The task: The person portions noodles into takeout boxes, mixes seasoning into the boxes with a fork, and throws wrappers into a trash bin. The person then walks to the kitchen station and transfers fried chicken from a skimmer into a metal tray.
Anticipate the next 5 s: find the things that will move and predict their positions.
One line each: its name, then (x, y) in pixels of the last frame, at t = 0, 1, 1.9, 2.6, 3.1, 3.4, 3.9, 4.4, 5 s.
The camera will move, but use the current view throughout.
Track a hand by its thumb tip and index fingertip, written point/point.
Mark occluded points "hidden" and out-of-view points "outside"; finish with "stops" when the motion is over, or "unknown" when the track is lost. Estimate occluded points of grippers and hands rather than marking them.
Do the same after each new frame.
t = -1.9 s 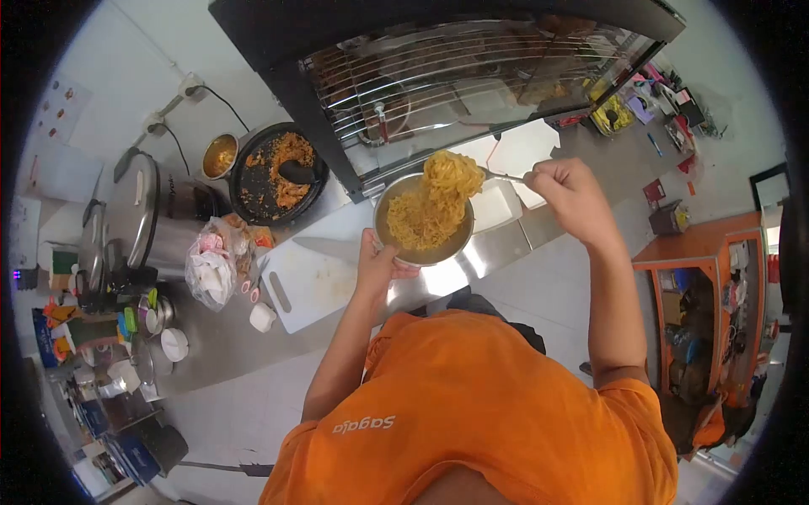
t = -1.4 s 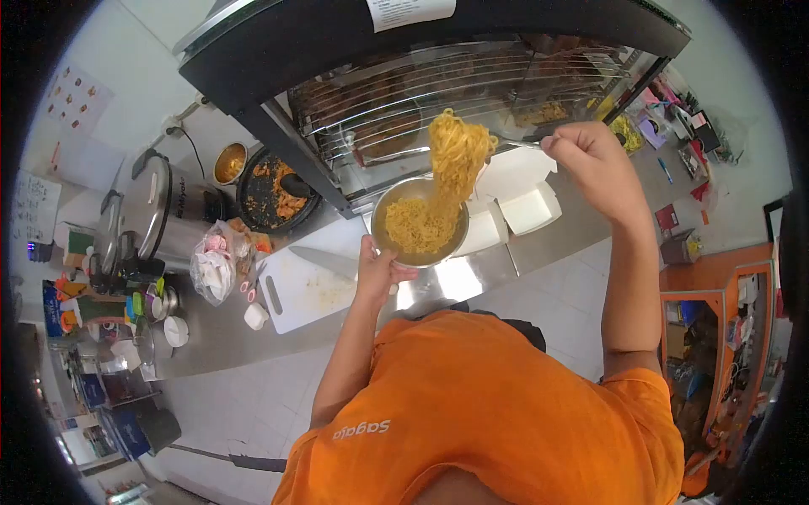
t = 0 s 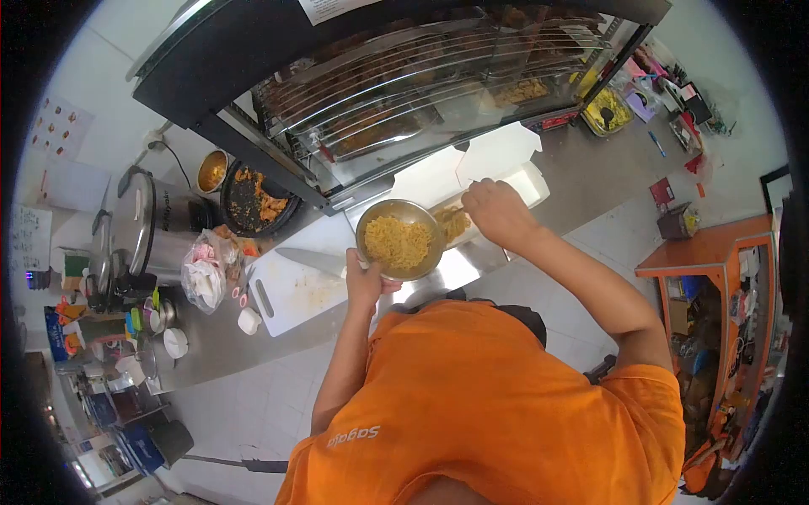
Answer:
steel mixing bowl: (399, 240) (381, 250) (473, 168) (529, 163) (522, 162) (522, 156) (521, 152) (529, 145) (522, 147)
metal fork: (455, 212) (478, 219) (507, 174) (532, 178) (544, 181) (536, 163) (537, 170) (538, 155) hidden
left hand: (377, 264)/(366, 256) (358, 280)/(349, 271) (438, 186)/(429, 172) (505, 174)/(505, 162) (500, 177)/(501, 173) (499, 168)/(501, 161) (496, 169)/(499, 161) (502, 166)/(507, 159) (497, 168)/(501, 162)
right hand: (475, 209)/(476, 205) (498, 227)/(499, 226) (530, 177)/(531, 177) (555, 164)/(552, 157) (558, 180)/(559, 177) (550, 174)/(551, 172) (553, 183)/(549, 177) (552, 171)/(549, 162) (553, 178)/(551, 172)

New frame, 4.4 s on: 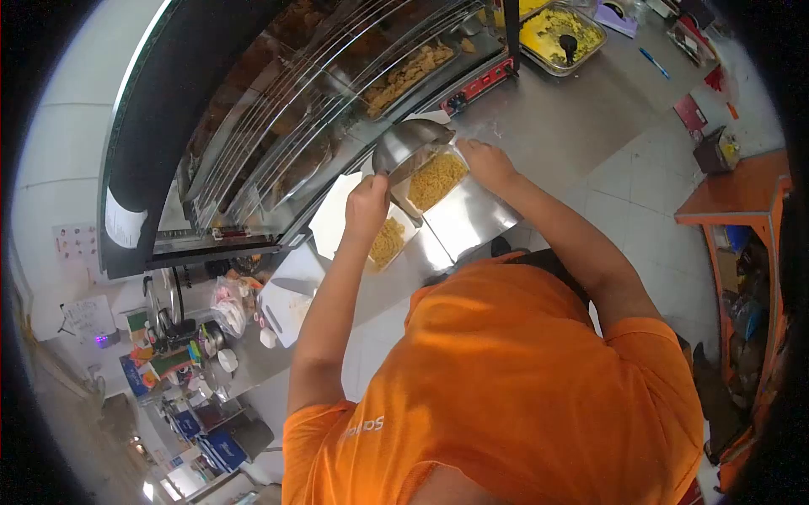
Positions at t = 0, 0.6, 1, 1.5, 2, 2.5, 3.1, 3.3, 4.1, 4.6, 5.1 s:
steel mixing bowl: (411, 149) (402, 155) (398, 153) (356, 199) (317, 274) (325, 274) (299, 283) (304, 284) (322, 277) (320, 284) (325, 276)
metal fork: (447, 144) hidden hidden hidden (450, 154) (447, 148) (415, 93) (404, 87) (380, 131) (367, 159) (431, 172)
left hand: (383, 186)/(382, 179) (378, 191)/(376, 185) (376, 189)/(372, 185) (350, 242)/(338, 239) (332, 311)/(317, 311) (334, 305)/(323, 308) (314, 315)/(302, 319) (319, 316)/(309, 320) (332, 313)/(321, 315) (332, 319)/(321, 321) (331, 311)/(320, 312)
right hand: (471, 157)/(465, 147) (474, 166)/(470, 159) (468, 169)/(464, 168) (472, 160)/(476, 154) (459, 150)/(465, 148) (464, 134)/(473, 139) (437, 66)/(456, 71) (427, 61)/(446, 67) (416, 159)/(413, 151) (390, 147)/(387, 139) (445, 159)/(453, 158)

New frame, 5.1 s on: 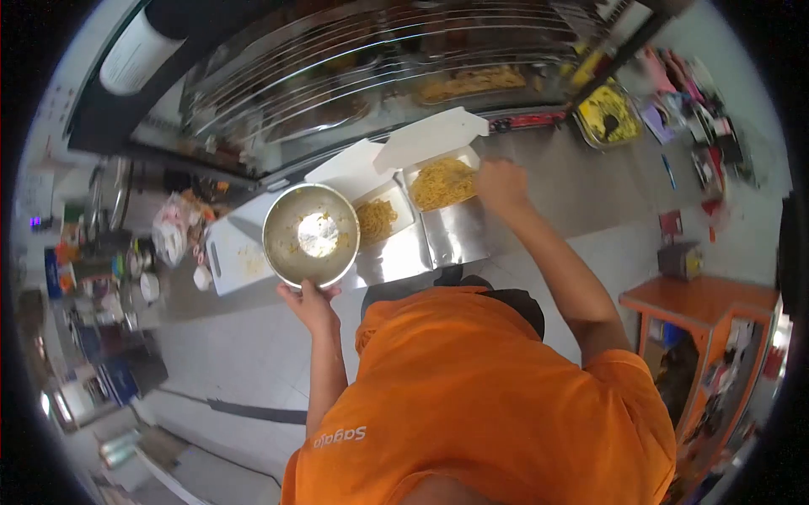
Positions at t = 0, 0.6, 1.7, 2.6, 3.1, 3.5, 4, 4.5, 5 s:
steel mixing bowl: (311, 236) (313, 203) (328, 199) (331, 210) (315, 209) (310, 217) (316, 213) (327, 219) (322, 214)
metal fork: (463, 178) hidden (469, 185) (487, 128) (463, 132) (448, 186) (478, 157) (511, 108) (556, 5)
left hand: (306, 277)/(291, 274) (292, 242)/(271, 231) (313, 230)/(297, 217) (307, 250)/(293, 237) (295, 248)/(282, 238) (293, 258)/(280, 248) (303, 254)/(291, 245) (313, 261)/(297, 253) (309, 258)/(294, 251)
right hand: (483, 173)/(487, 175) (488, 197)/(496, 196) (495, 196)/(497, 207) (538, 141)/(548, 161) (510, 135)/(525, 150) (471, 189)/(479, 192) (513, 165)/(523, 175) (558, 114)/(565, 126) (630, 15)/(643, 50)

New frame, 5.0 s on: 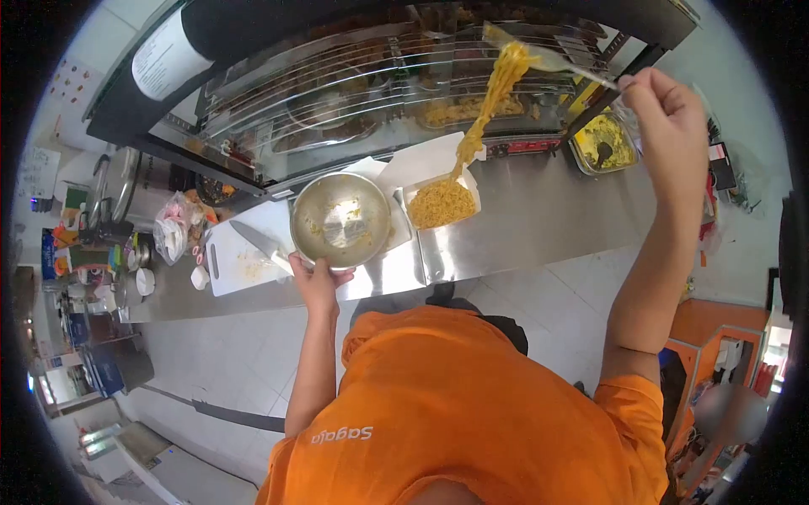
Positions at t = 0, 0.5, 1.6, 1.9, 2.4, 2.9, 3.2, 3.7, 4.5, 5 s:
steel mixing bowl: (340, 220) (339, 212) (319, 227) (314, 228) (318, 233) (323, 237) (318, 241) (323, 236) (335, 229) (405, 211)
metal fork: (565, 66) hidden (460, 157) (462, 199) (462, 237) (470, 212) (465, 205) (478, 201) (476, 170) (436, 197)
left hand: (325, 258)/(310, 250) (323, 250)/(309, 242) (304, 263)/(293, 254) (299, 261)/(288, 256) (301, 268)/(291, 258) (305, 274)/(295, 263) (302, 278)/(292, 269) (305, 272)/(294, 264) (316, 263)/(303, 254) (385, 230)/(373, 222)

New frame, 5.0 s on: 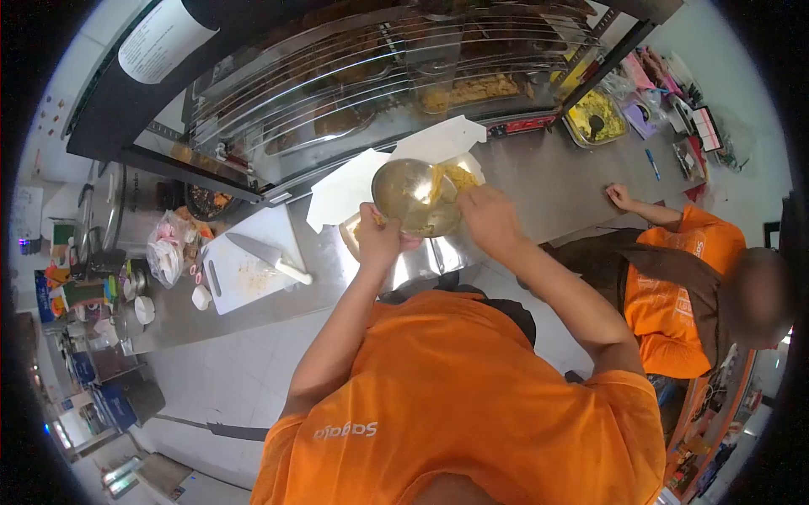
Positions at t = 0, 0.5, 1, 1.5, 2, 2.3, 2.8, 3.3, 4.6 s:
steel mixing bowl: (416, 198) (416, 201) (413, 208) (414, 205) (413, 207) (412, 210) (411, 216) (417, 219) (419, 218)
metal fork: (449, 181) (458, 180) (465, 180) (461, 188) (460, 180) (459, 177) (463, 179) (453, 195) (460, 180)
left hand: (398, 221)/(384, 213) (402, 225)/(390, 217) (391, 227)/(381, 218) stops
right hand: (467, 209)/(466, 204) (444, 198)/(431, 187) (494, 190)/(484, 180) (481, 207)/(479, 199) (495, 185)/(485, 177) (498, 182)/(485, 175) (499, 188)/(481, 180) (482, 197)/(472, 192) (496, 184)/(484, 177)

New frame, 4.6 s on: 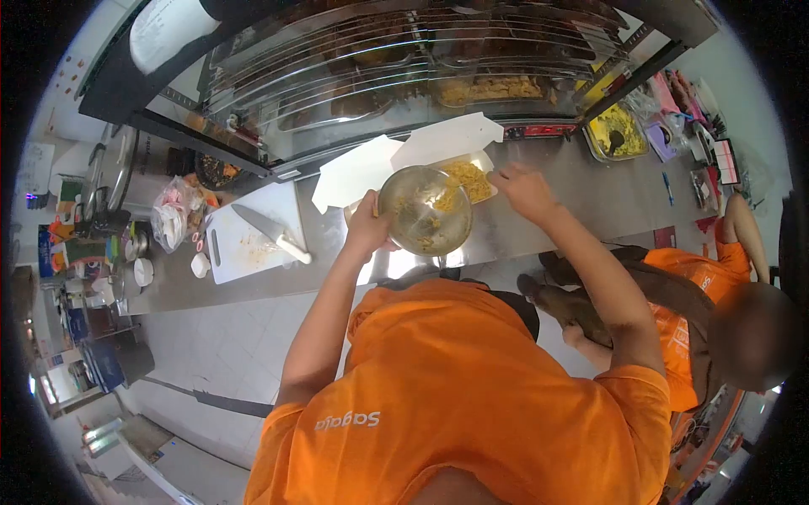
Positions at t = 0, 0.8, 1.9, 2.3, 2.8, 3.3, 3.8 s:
steel mixing bowl: (425, 211) (428, 215) (422, 205) (426, 207) (422, 211) (418, 209) (338, 230)
left hand: (391, 214)/(390, 203) (394, 215)/(393, 203) (388, 212)/(384, 205) (395, 211)/(389, 203) (391, 211)/(382, 206) (383, 212)/(379, 203) (311, 262)/(302, 250)
right hand: (507, 185)/(496, 178) (504, 188)/(494, 183) (498, 199)/(491, 191) (513, 192)/(504, 183) (516, 188)/(504, 179) (515, 184)/(506, 175) (491, 195)/(493, 194)

